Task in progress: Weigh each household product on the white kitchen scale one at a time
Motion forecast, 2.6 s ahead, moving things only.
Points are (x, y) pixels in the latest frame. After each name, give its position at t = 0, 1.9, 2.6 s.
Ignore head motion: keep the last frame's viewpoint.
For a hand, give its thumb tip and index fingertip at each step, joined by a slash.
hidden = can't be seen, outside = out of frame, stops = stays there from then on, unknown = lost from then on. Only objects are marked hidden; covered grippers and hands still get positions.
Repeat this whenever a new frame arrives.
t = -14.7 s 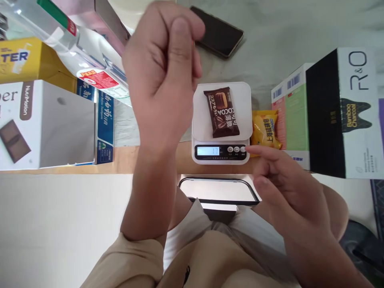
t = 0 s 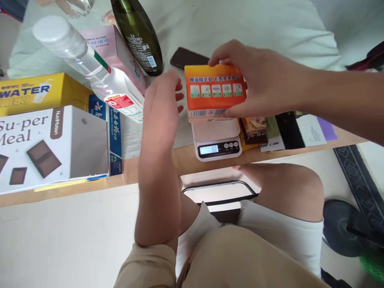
orange soap box: (215, 90) (222, 107) (225, 106)
left hand: (171, 71)/(181, 86) (207, 115)/(204, 76) (227, 128)/(222, 86)
right hand: (225, 113)/(207, 67) (259, 178)/(252, 152) (263, 180)/(251, 162)

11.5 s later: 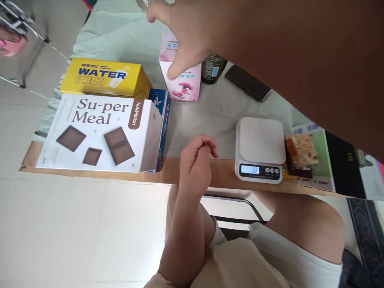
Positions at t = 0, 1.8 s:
pink drinking-glass box: (181, 70) (305, 119)
left hand: (205, 147)/(215, 150) (246, 141)/(239, 157)
right hand: (175, 81)/(165, 14) outside/(335, 215)

